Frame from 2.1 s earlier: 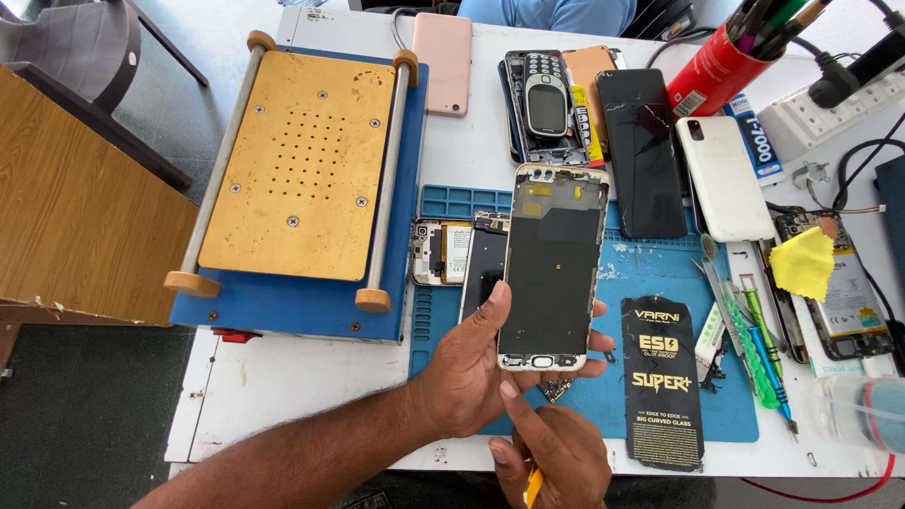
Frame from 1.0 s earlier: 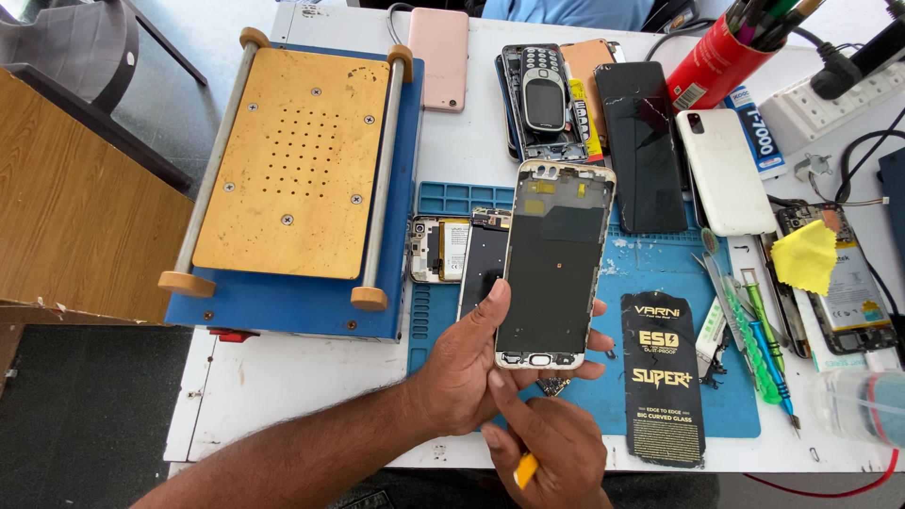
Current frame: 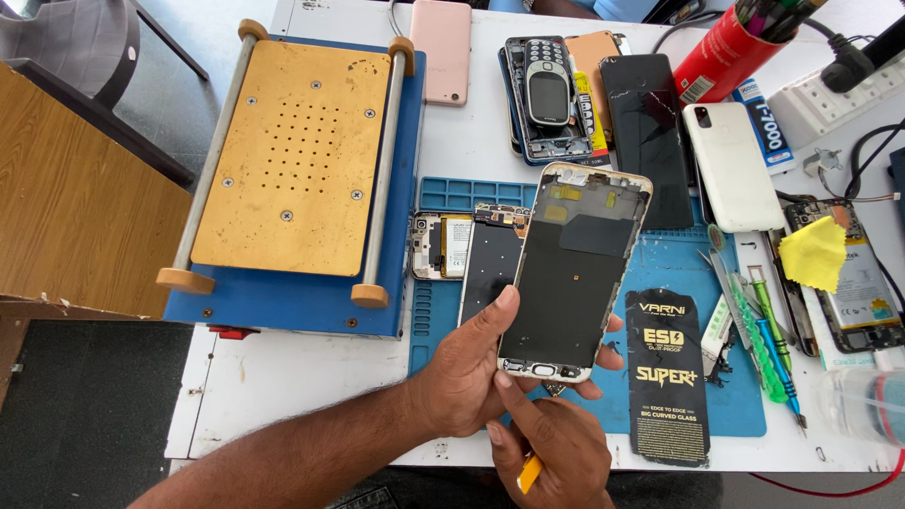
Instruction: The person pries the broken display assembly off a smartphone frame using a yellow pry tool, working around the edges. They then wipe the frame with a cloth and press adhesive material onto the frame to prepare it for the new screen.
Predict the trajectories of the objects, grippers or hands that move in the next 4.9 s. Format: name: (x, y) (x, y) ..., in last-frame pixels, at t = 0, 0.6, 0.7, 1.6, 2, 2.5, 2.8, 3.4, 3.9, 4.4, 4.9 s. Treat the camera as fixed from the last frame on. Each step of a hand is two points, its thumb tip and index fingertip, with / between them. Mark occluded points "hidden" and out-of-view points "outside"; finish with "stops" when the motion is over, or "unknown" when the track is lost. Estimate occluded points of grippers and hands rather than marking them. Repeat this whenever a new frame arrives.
yellow curved tweezers: (530, 472) (557, 463) (551, 462) (613, 473) (658, 437) (612, 426) (608, 422) (605, 421) (623, 409) (612, 425) (608, 425)
right hand: (490, 421)/(504, 377) (516, 416)/(538, 366) (511, 418)/(534, 366) (601, 437)/(575, 374) (670, 430)/(631, 393) (580, 405)/(586, 386) (571, 400)/(582, 383) (570, 403)/(587, 382) (607, 400)/(603, 378) (578, 405)/(588, 387) (573, 399)/(585, 385)

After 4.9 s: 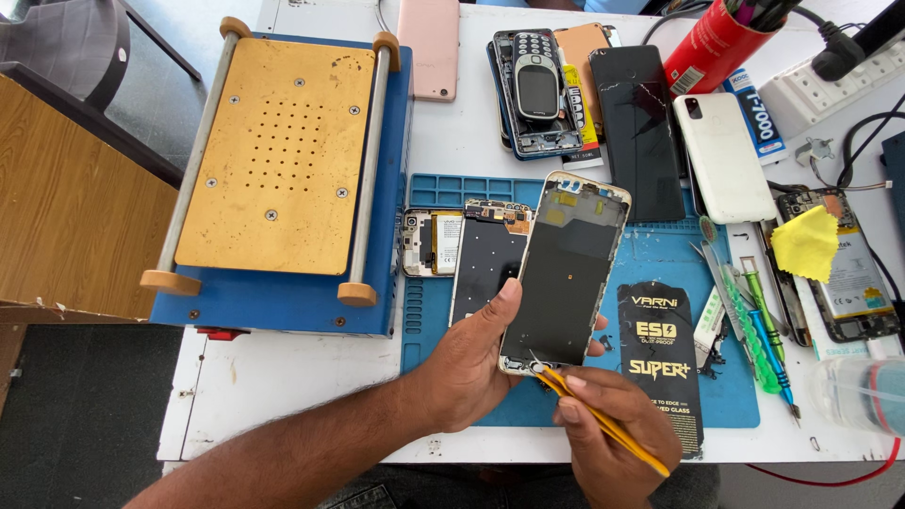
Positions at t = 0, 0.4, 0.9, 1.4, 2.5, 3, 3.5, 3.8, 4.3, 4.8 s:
yellow curved tweezers: (601, 418) (563, 432) (587, 409) (579, 422) (649, 437) (593, 422) (608, 398) (596, 401) (564, 408) (581, 408)
left hand: (507, 278)/(579, 289) (493, 264)/(572, 282) (498, 267)/(571, 282) (502, 267)/(581, 282) (502, 273)/(582, 288) (503, 278)/(580, 290) (513, 279)/(589, 306) (507, 269)/(582, 291) (492, 264)/(570, 281) (496, 266)/(573, 284)
right hand: (566, 394)/(578, 379) (522, 397)/(536, 385) (547, 382)/(559, 371) (537, 396)/(556, 381) (617, 409)/(626, 396) (551, 400)/(564, 383) (568, 381)/(571, 368) (552, 387)/(559, 371) (524, 388)/(529, 371) (541, 386)/(552, 370)

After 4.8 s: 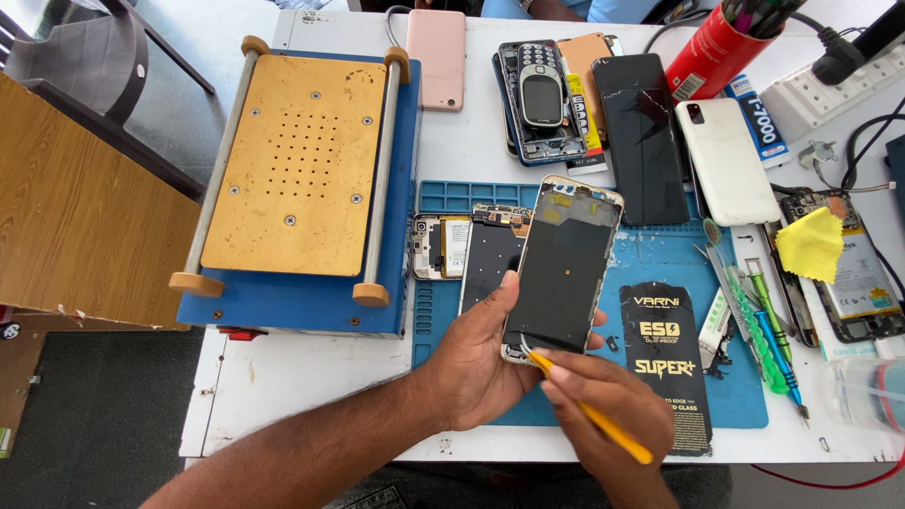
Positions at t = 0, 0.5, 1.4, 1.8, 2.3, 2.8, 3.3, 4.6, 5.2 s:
gold-edged smartphone frame: (563, 271) (563, 273) (565, 274) (559, 268) (555, 268) (562, 270) (567, 277) (602, 300) (588, 291)
yellow curved tweezers: (588, 406) (610, 403) (606, 400) (613, 407) (575, 404) (566, 406) (556, 403) (654, 308) (674, 304)
left hand: (503, 269)/(579, 285) (507, 268)/(580, 282) (510, 270)/(583, 283) (504, 263)/(578, 275) (502, 265)/(573, 279) (504, 268)/(575, 289) (509, 272)/(579, 294) (539, 300)/(597, 328) (523, 290)/(598, 309)
right hand: (549, 385)/(559, 369) (575, 384)/(582, 370) (570, 383)/(579, 369) (598, 426)/(603, 366) (520, 434)/(538, 368) (510, 440)/(528, 375) (501, 459)/(519, 378) (536, 375)/(675, 263) (554, 359)/(699, 250)

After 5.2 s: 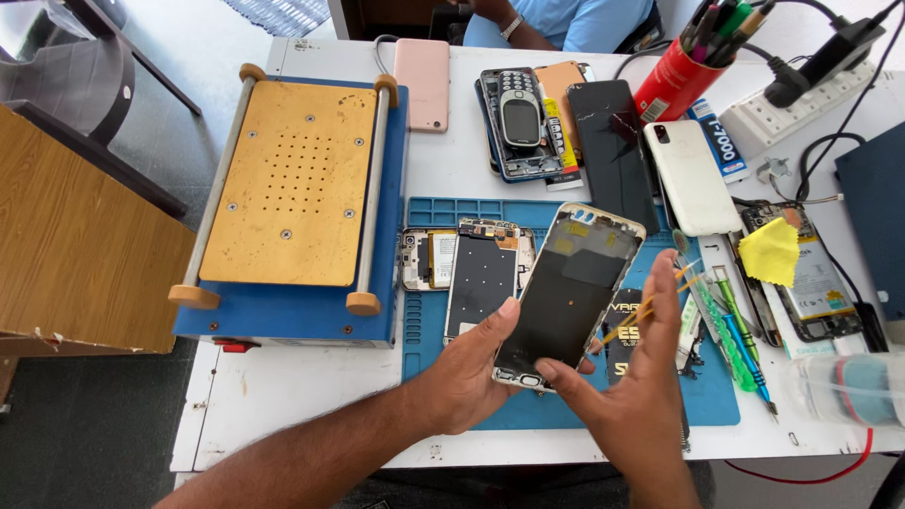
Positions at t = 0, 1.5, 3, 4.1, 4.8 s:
gold-edged smartphone frame: (568, 298) (564, 324) (539, 352) (541, 334) (544, 336)
yellow curved tweezers: (646, 308) (739, 402) (602, 359) (583, 368) (580, 362)
left hand: (508, 298)/(578, 316) (511, 296)/(591, 302) (500, 297)/(564, 338) (491, 288)/(550, 326) (493, 285)/(550, 314)
right hand: (538, 365)/(667, 258) (780, 421)/(719, 345) (564, 320)/(567, 299) (544, 329)/(547, 310) (545, 326)/(554, 302)

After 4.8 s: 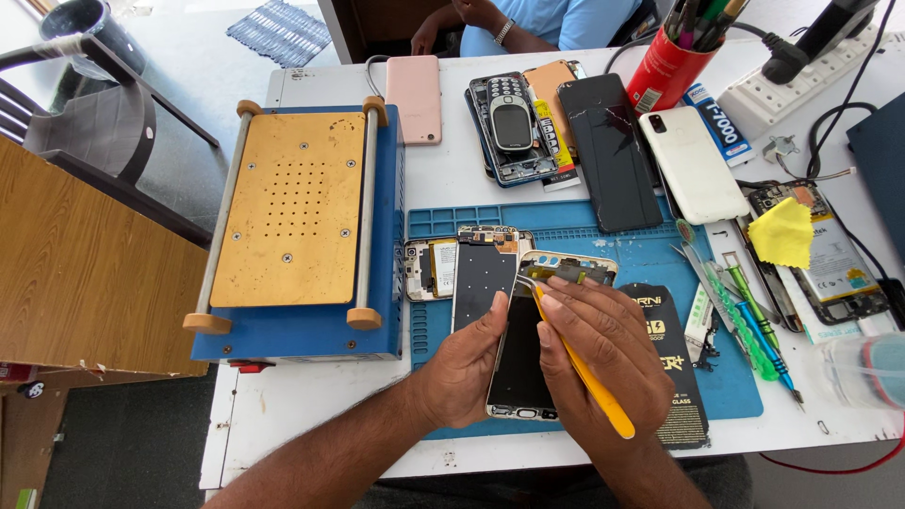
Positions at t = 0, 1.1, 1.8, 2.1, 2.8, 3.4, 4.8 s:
gold-edged smartphone frame: (549, 336) (529, 315) (514, 293) (522, 300) (520, 294) (528, 303) (517, 294)
yellow curved tweezers: (580, 361) (547, 403) (543, 449) (562, 449) (548, 430) (557, 379) (555, 376)
left hand: (494, 290)/(552, 314) (465, 275)/(555, 288) (455, 256)/(543, 266) (464, 260)/(547, 271) (466, 257)/(546, 264) (472, 270)/(545, 285) (471, 260)/(543, 260)
right hand: (543, 328)/(549, 303) (508, 370)/(509, 347) (506, 427)/(499, 402) (519, 425)/(511, 406) (504, 407)/(499, 389) (513, 355)/(515, 331) (525, 356)/(531, 345)

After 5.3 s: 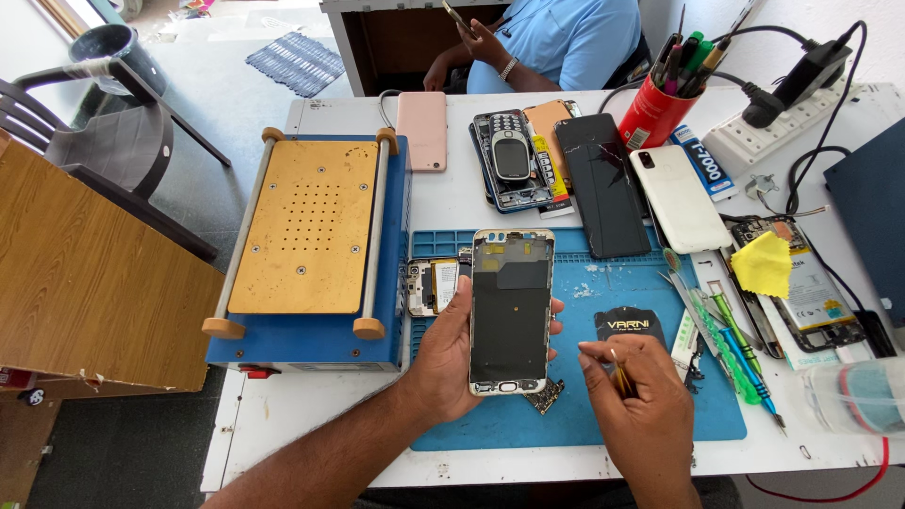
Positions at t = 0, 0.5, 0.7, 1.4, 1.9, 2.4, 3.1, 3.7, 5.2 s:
gold-edged smartphone frame: (511, 311) (512, 312) (515, 317) (515, 316) (525, 326) (527, 326) (517, 322) (512, 317) (502, 307)
yellow curved tweezers: (622, 379) (571, 400) (566, 390) (575, 387) (574, 374) (536, 389) (523, 413) (514, 426) (623, 240)
left hand: (460, 275)/(537, 275) (461, 275)/(539, 279) (464, 280)/(539, 285) (465, 280)/(542, 286) (479, 291)/(545, 304) (480, 293)/(548, 304) (469, 286)/(535, 293) (458, 280)/(536, 289) (447, 271)/(529, 274)
right hand: (585, 358)/(587, 348) (526, 389)/(542, 398) (524, 390)/(548, 413) (548, 380)/(544, 407) (536, 357)/(536, 310) (504, 375)/(508, 295) (494, 405)/(492, 333) (492, 427)/(483, 358) (591, 240)/(592, 250)

